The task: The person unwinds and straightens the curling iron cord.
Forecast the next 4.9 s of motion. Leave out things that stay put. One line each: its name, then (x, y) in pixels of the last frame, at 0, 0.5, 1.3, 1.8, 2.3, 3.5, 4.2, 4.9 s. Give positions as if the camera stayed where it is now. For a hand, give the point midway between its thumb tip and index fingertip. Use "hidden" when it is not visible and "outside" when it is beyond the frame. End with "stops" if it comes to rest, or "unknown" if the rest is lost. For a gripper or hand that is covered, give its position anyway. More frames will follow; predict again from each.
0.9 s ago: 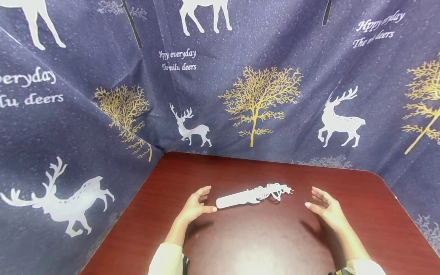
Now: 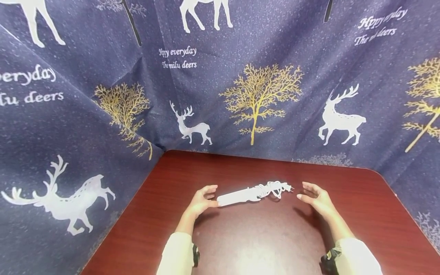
left hand: (217, 196) (222, 197) (227, 202) (227, 200) (226, 193) (220, 190) (222, 194) (222, 194)
right hand: (301, 190) (298, 188) (295, 186) (296, 187) (295, 183) (297, 186) (305, 196) (306, 199)

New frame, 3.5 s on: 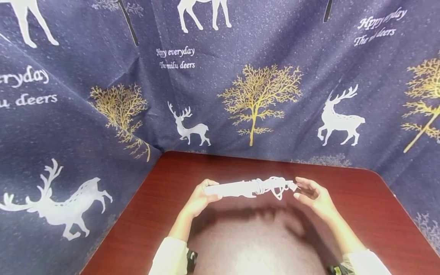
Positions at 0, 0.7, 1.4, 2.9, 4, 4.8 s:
white curling iron with cord: (250, 188) (255, 195) stops
right hand: (296, 187) (305, 197) (306, 201) (308, 208) stops

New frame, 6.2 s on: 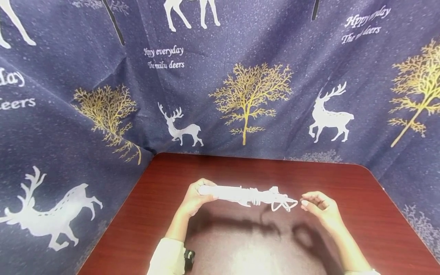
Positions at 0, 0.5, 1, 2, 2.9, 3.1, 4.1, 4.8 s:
right hand: (306, 201) (294, 189) (284, 191) (279, 192) (299, 183) (303, 184) (318, 196) (312, 206)

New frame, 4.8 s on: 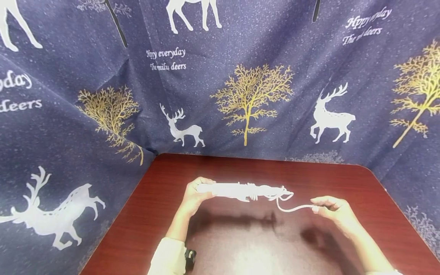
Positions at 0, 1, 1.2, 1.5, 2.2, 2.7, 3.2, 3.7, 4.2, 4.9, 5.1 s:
right hand: (314, 207) (301, 210) (302, 205) (304, 197) (315, 189) (318, 195) (315, 206) (315, 218) (312, 223) (312, 215) (311, 212)

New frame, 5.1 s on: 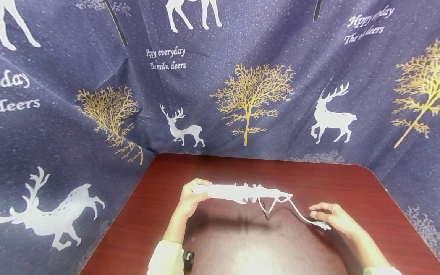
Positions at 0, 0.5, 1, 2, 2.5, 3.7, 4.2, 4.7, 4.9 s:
right hand: (312, 213) (305, 203) (298, 189) (283, 184) (276, 185) (267, 190) (275, 184) (285, 187) (289, 191)

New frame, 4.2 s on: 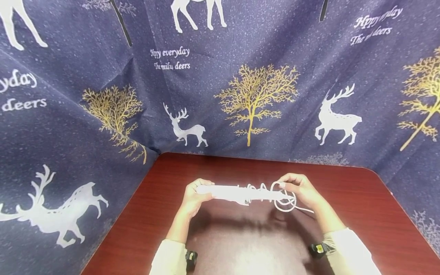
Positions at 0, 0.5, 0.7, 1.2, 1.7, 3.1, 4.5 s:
right hand: (279, 186) (289, 188) (293, 193) (298, 201) (297, 206) (295, 189) (305, 199)

